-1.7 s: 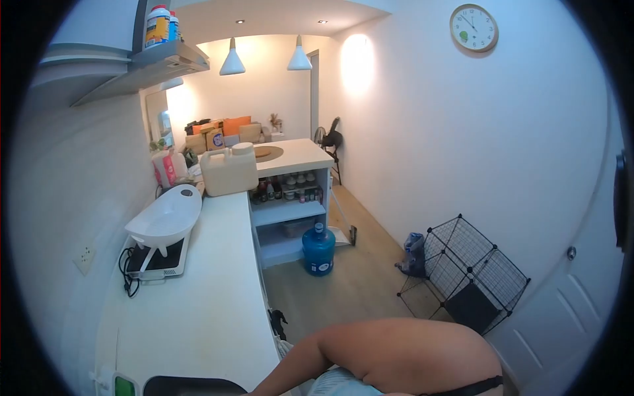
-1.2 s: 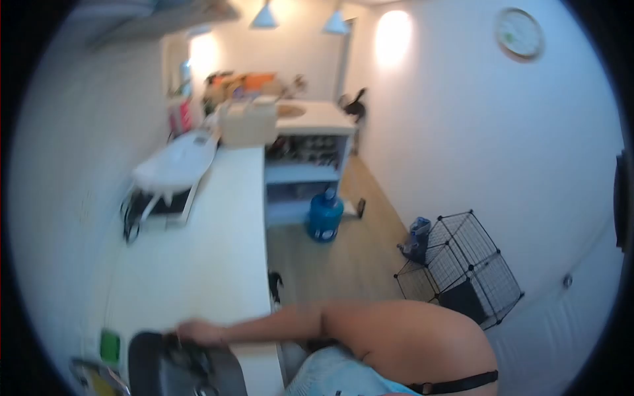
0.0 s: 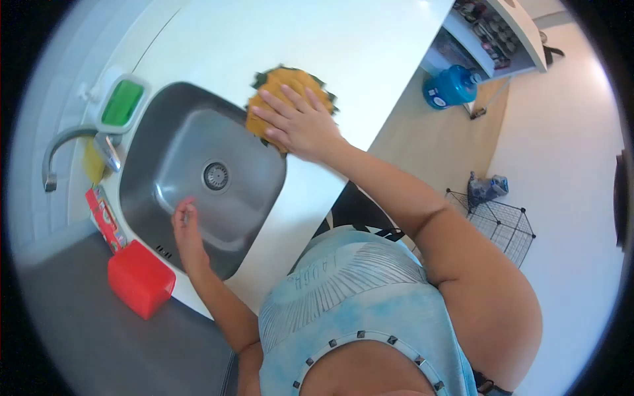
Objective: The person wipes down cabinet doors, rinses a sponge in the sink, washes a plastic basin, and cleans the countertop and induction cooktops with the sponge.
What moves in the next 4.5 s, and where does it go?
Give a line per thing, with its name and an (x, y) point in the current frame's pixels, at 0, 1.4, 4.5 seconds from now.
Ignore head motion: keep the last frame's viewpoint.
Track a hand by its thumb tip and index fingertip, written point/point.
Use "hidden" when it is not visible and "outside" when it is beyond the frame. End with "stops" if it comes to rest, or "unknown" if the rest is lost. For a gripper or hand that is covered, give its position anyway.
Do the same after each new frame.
yellow and green cleaning cloth: (287, 107) (302, 53) (375, 134)
left hand: (190, 202)/(192, 196) (195, 181)/(189, 179) (214, 174)/(203, 160)
right hand: (269, 124)/(256, 99) (306, 81)/(295, 76) (328, 148)/(318, 119)

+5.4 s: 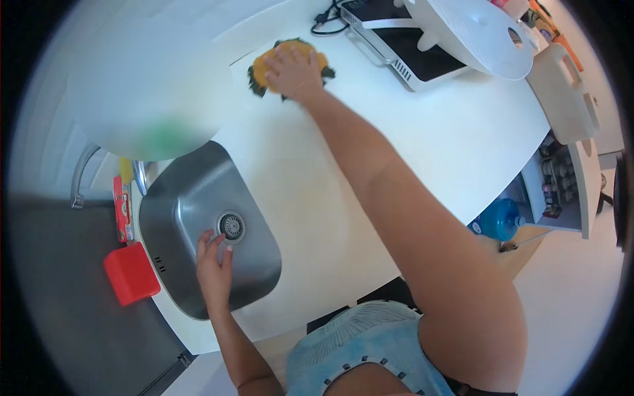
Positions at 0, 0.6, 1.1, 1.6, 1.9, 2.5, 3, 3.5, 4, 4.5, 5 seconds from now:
yellow and green cleaning cloth: (287, 68) (488, 158) (402, 161) (550, 122) (506, 170) (518, 126) (529, 106) stops
white oval plastic basin: (466, 32) (466, 32) (466, 32) (466, 33) (456, 27) (485, 46) (357, 208) (187, 287) (188, 276) (187, 267) (199, 248)
left hand: (228, 247)/(222, 236) (231, 247)/(221, 236) (454, 78)/(423, 76) (476, 35)/(459, 53) (459, 41)/(447, 48) (477, 79)/(457, 69) (340, 338)/(315, 314) (208, 341)/(201, 325) (202, 320)/(199, 302) (200, 312)/(199, 296) (202, 317)/(201, 299)
right hand: (271, 72)/(269, 53) (476, 151)/(481, 138) (383, 166)/(382, 152) (551, 120)/(548, 112) (496, 179)/(492, 173) (515, 127)/(507, 119) (491, 101)/(484, 93) (154, 229)/(159, 221) (135, 181)/(138, 178) (142, 212)/(144, 212) (163, 205)/(149, 202)

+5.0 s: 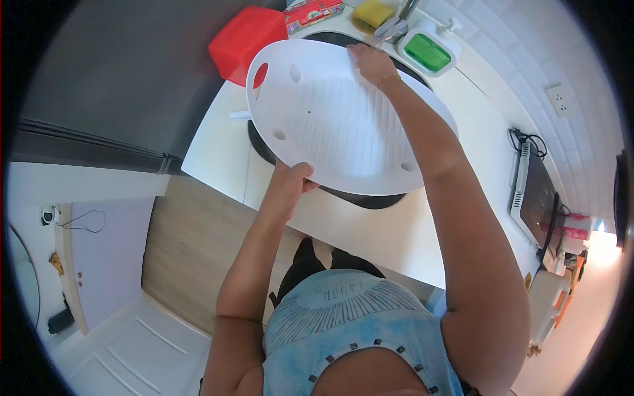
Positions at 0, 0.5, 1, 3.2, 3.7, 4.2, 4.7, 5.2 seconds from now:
white oval plastic basin: (347, 119) (349, 119) (353, 115) (485, 158) (474, 140) (474, 143) (481, 181) (389, 115)
left hand: (309, 162)/(308, 147) (312, 161)/(306, 146) (308, 159)/(309, 145) (345, 158)/(337, 193) (454, 55)/(421, 23) (434, 50)/(414, 27) (439, 59)/(433, 35) (385, 62)/(365, 41)
right hand: (355, 62)/(350, 45) (358, 62)/(351, 46) (375, 36)/(370, 37) (526, 5)/(570, 46) (537, 95)/(574, 94) (524, 121)/(577, 111) (581, 236)/(596, 178) (525, 282)/(529, 280)

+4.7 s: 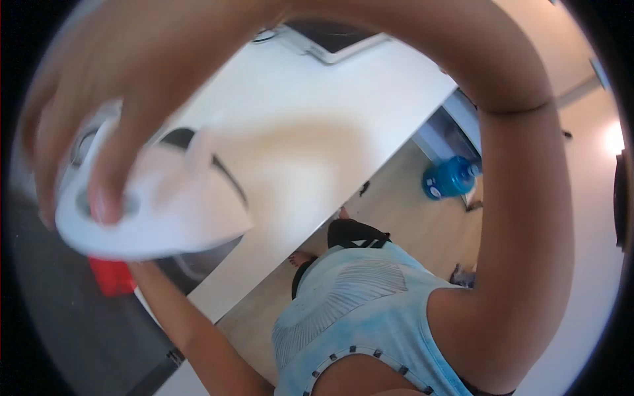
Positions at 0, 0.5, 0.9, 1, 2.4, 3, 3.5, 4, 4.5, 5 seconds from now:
yellow and green cleaning cloth: (411, 64) (429, 52) (388, 49) (339, 89) (387, 96) (398, 94) (398, 94) (398, 94) (398, 94) (353, 86)
white oval plastic basin: (154, 203) (134, 259) (135, 292) (137, 298) (203, 129) (241, 86) (232, 76) (227, 71) (221, 73) (221, 73)
left hand: (128, 147)/(115, 140) (118, 209)/(109, 211) (119, 228)/(113, 230) (118, 233)/(114, 234) (138, 67)/(135, 71) (211, 35)/(202, 27) (176, 126)/(176, 129) (167, 143)/(168, 139) (169, 149)/(174, 149) (155, 199)/(158, 197)
right hand: (103, 162)/(79, 124) (431, 55)/(432, 50) (390, 56)/(395, 50) (348, 100)/(341, 80) (385, 97)/(377, 81) (307, 92)/(306, 84) (283, 72)/(282, 74) (275, 69)/(274, 74) (290, 68)/(294, 70) (335, 78)/(335, 75)

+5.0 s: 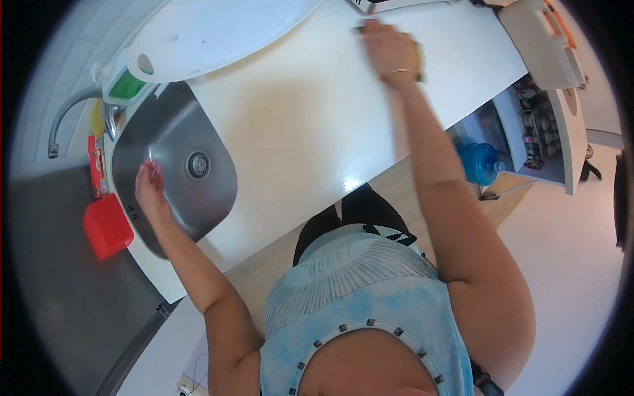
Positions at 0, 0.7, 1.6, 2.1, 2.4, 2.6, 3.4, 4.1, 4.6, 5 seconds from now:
yellow and green cleaning cloth: (396, 51) (493, 62) (475, 8) (529, 98) (514, 100) (496, 101) (509, 78) (526, 93) (574, 74) hidden
black induction cooktop with silver handles: (396, 4) (396, 4) outside (456, 65) (422, 84) (393, 87) (384, 87) stops
left hand: (142, 164)/(147, 158) (299, 76)/(296, 79) outside (451, 112)/(422, 109) (403, 163)/(378, 162) (359, 169)/(339, 166) outside outside unknown
right hand: (374, 35)/(376, 30) (481, 51)/(479, 43) outside (518, 72)/(504, 69) (499, 82)/(481, 78) (479, 84)/(462, 79) (524, 71)/(512, 59) (536, 86)/(527, 73) (564, 45)/(558, 34) unknown

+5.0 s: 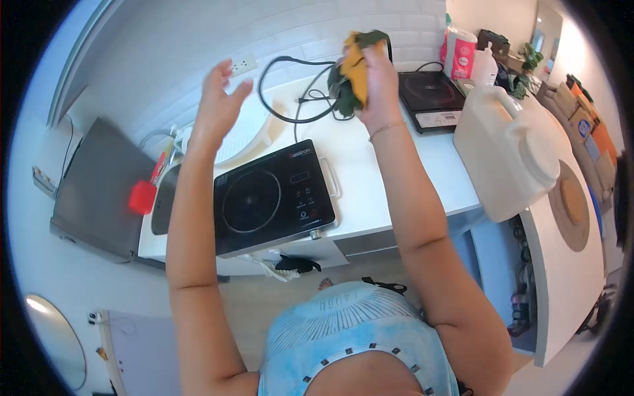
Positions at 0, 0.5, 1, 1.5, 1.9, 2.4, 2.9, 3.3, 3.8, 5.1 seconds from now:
yellow and green cleaning cloth: (356, 71) (278, 181) (251, 148) (172, 162) (137, 172) (219, 153) (144, 156) (145, 192) (183, 162) (270, 158)
thick black power cord: (292, 84) (262, 138) (223, 119) (172, 187) (104, 188) (119, 196) (119, 210) (94, 211) (123, 198) (186, 173)
left hand: (250, 67)/(248, 61) (290, 111)/(277, 107) (231, 128)/(245, 132) (149, 141)/(160, 128) (112, 156)/(118, 150) (70, 193)/(71, 189) (122, 172)/(130, 173) (62, 189)/(66, 192) (131, 181)/(132, 171) (181, 171)/(181, 164)
right hand: (364, 43)/(349, 41) (269, 184)/(280, 174) (237, 112)/(234, 118) (155, 153)/(170, 145) (137, 181)/(144, 173) (215, 154)/(220, 144) (137, 156)/(138, 147) (121, 188)/(130, 171) (176, 167)/(180, 156) (253, 155)/(264, 148)

